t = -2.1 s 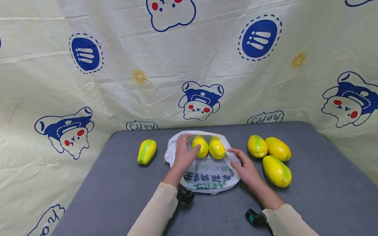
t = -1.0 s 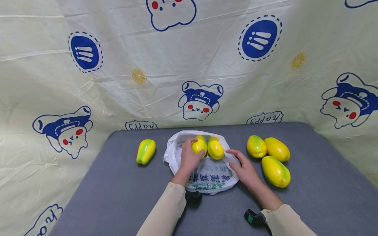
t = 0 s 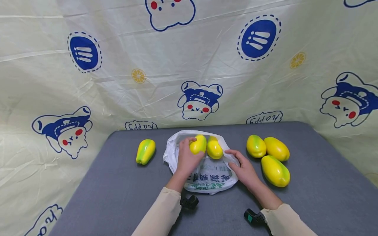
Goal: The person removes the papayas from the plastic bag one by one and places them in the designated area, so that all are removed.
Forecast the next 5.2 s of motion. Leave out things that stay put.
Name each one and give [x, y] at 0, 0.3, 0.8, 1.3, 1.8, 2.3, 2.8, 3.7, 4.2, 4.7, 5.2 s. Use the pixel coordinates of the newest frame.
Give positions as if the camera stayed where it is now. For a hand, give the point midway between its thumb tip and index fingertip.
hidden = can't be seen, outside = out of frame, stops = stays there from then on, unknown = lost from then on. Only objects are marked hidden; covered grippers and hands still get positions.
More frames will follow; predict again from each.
yellow papaya: [198, 145] [193, 141] [169, 134] [157, 140] [158, 141] [159, 143] [159, 145] [157, 147] stops
left hand: [206, 145] [200, 142] [177, 135] [165, 140] [167, 143] [168, 145] [168, 146] [166, 146] [165, 143] [171, 139] [189, 135]

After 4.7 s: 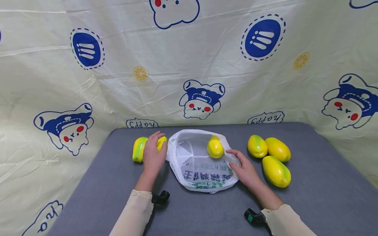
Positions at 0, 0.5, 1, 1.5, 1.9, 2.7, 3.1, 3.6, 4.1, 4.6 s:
yellow papaya: [216, 147] [216, 147] [216, 147] [216, 147] [216, 147] [215, 146] [214, 147] [205, 144] [192, 143] [176, 148]
left hand: [173, 138] [190, 134] [205, 136] [218, 140] [223, 143] [224, 145] [221, 146] [212, 144] [197, 142] [179, 147]

